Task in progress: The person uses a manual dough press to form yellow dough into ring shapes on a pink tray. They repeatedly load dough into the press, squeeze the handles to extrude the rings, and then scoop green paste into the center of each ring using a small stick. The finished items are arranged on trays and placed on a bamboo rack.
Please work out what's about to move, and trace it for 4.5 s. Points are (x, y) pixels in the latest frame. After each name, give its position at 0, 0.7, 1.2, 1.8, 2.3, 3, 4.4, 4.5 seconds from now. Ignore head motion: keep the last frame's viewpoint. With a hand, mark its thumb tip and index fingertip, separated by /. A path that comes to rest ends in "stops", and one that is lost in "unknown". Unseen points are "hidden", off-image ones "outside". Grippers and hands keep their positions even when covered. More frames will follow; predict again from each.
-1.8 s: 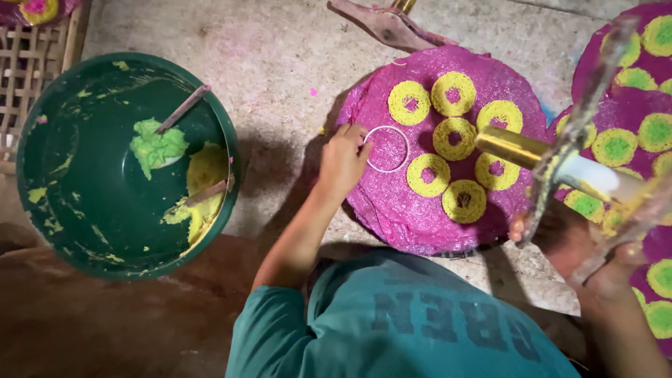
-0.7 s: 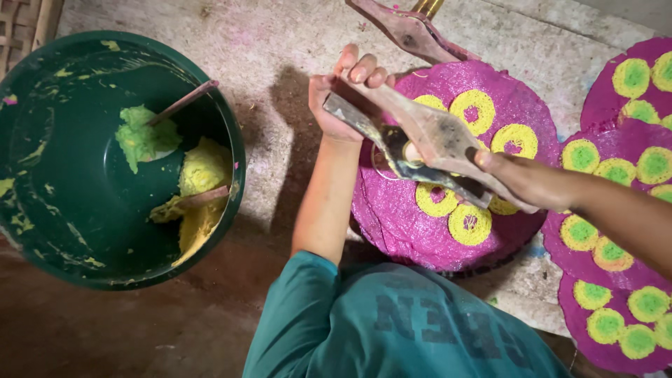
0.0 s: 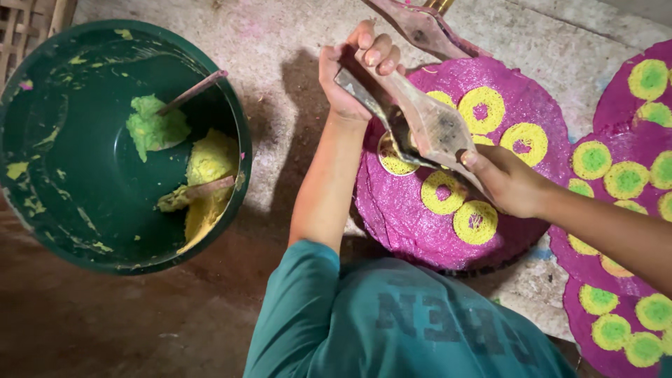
wooden and brass press for yellow dough: (425, 131) (509, 149) (644, 261) (619, 252) (671, 241) (666, 265) (460, 197) (460, 188)
thin white guide ring: (399, 154) (405, 168) (433, 252) (490, 354) (490, 354) (445, 261) (413, 198) (413, 198)
round pink sheet with dough rings: (462, 163) (462, 163) (462, 163) (456, 180) (482, 159) (483, 181) stops
round dark-rimmed tray lined with pink sheets: (462, 170) (462, 170) (462, 170) (450, 180) (476, 161) (480, 190) stops
left hand: (332, 50)/(360, 51) (407, 171)/(390, 110) (400, 238)/(397, 177) (351, 174)/(358, 157) (379, 132)/(378, 111) (427, 226)/(402, 175) (360, 120)/(384, 133) (362, 113)/(388, 126)
right hand: (468, 156)/(452, 165) (572, 201)/(498, 182) outside/(621, 242) (595, 300)/(582, 252) (625, 280)/(620, 225) (635, 313)/(651, 268) (496, 198)/(499, 211) (497, 193)/(496, 198)

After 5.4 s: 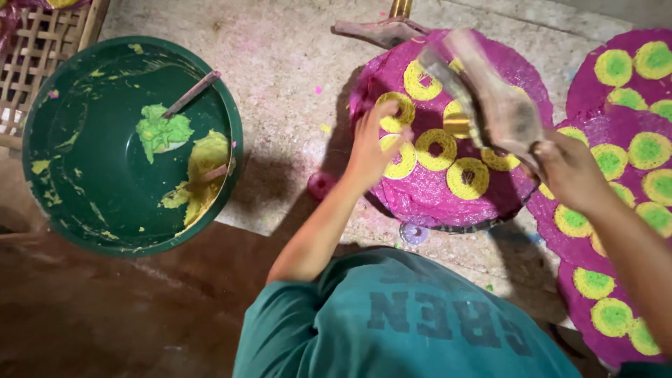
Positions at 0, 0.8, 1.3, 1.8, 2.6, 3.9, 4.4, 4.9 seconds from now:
wooden and brass press for yellow dough: (494, 112) (280, 90) (250, 70) (256, 95) stops
wooden and brass press for green dough: (388, 30) (388, 30) (388, 30) (388, 31) (248, 337) (13, 230) outside (18, 196)
thin white guide ring: (396, 156) (282, 205) (265, 174) (280, 200) hidden (126, 225) stops
wooden stick for green dough: (191, 94) (191, 94) (191, 94) (191, 94) (191, 94) (191, 94) (193, 113) (214, 130)
left hand: (411, 134)/(394, 103) (299, 218)/(259, 189) (271, 188)/(244, 150) (272, 178)/(248, 149) (290, 236)/(280, 197) (92, 249)/(90, 224) (79, 206)/(69, 196) (105, 187)/(80, 179)
right hand: (535, 137)/(523, 155) (287, 133)/(318, 107) (279, 79)/(289, 59) (381, 34)/(386, 30) (286, 336)/(252, 265) (78, 138)/(10, 120) (179, 120)/(167, 109) (197, 161)/(182, 129)

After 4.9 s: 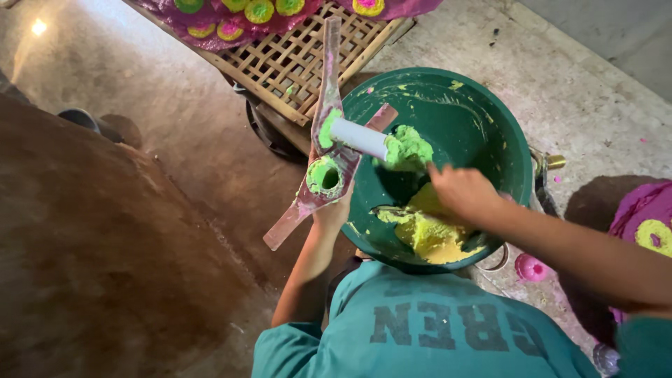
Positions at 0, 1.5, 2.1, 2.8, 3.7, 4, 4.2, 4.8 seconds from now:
wooden and brass press for green dough: (328, 158) (353, 134) (366, 118) (391, 163) (389, 149) (352, 123) (358, 107) (329, 71)
wooden stick for green dough: (436, 173) (463, 165) (441, 162) (492, 178) (478, 177) (458, 146) (427, 169) (437, 157)
left hand: (355, 178)/(350, 163) (380, 154)/(387, 129) (382, 131)/(375, 116) (401, 193)/(411, 146) (397, 166)/(403, 135) (378, 135)/(363, 110) (373, 119)/(353, 85) (345, 87)/(343, 69)
right hand: (435, 197)/(436, 164) (499, 190)/(479, 164) (447, 177)/(441, 150) (441, 197)/(426, 173) (426, 178)/(425, 164) (492, 167)/(471, 134) (416, 190)/(416, 144) (441, 171)/(430, 152)

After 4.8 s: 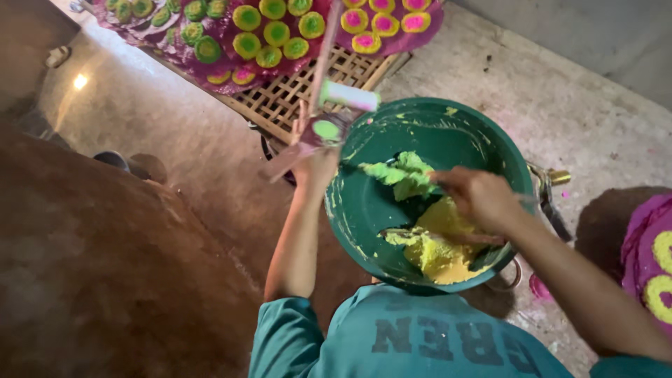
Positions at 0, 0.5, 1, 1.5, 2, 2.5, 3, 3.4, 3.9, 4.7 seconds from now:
wooden and brass press for green dough: (323, 118) (526, 226) outside outside outside outside outside outside outside outside
wooden stick for green dough: (439, 180) (459, 169) stops
left hand: (341, 126)/(337, 111) (475, 269)/(501, 241) outside outside outside outside outside outside outside outside
right hand: (443, 196)/(430, 177) (651, 206)/(592, 130) outside outside outside outside outside outside outside outside

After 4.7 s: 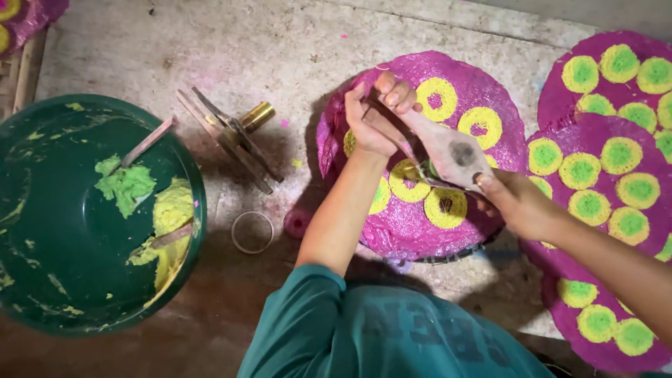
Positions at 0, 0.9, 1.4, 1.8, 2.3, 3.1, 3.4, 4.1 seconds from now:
wooden and brass press for green dough: (446, 155) (492, 196) (528, 185) (526, 166) (493, 131) (532, 118) (514, 117) (466, 83)
left hand: (360, 87)/(379, 95) (419, 119)/(433, 132) (462, 100)/(480, 107) (462, 88)/(473, 106) (419, 49)/(433, 66) (461, 41)/(471, 54) (448, 39)/(459, 56) (396, 2)/(408, 19)
right hand: (481, 177)/(477, 198) (524, 223)/(516, 234) (564, 207)/(541, 237) (557, 193)/(550, 211) (521, 161)/(511, 173) (569, 145)/(559, 155) (542, 137)/(539, 144) (495, 104)/(493, 96)

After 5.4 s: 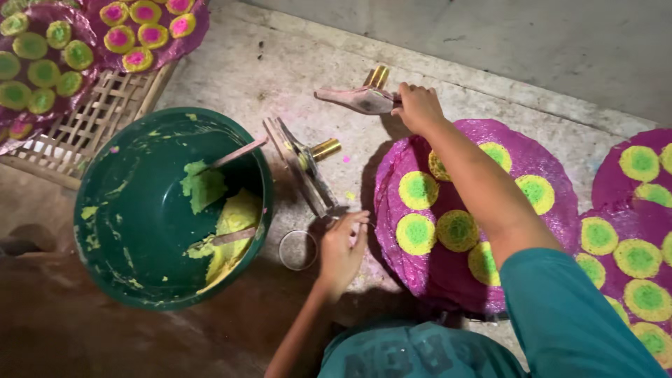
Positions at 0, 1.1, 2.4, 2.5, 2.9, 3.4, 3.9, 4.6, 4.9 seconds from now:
wooden and brass press for green dough: (365, 98) (394, 130) stops
round pink sheet with dough rings: (477, 215) (486, 239) (485, 231) (487, 236) (584, 300) outside outside outside outside
left hand: (363, 227)/(366, 213) (398, 199)/(393, 188) (402, 198)/(401, 197) (407, 203)/(405, 199) (508, 240)/(523, 232) (609, 325)/(629, 330) (433, 268)/(442, 252) (253, 328)/(256, 312) (168, 317)/(156, 301)
right hand: (392, 112)/(401, 94) (577, 223)/(593, 217) (585, 233)/(598, 234) (587, 234)/(604, 231) outside outside (627, 365)/(645, 366) (439, 228)/(439, 205) (368, 211)/(372, 186)

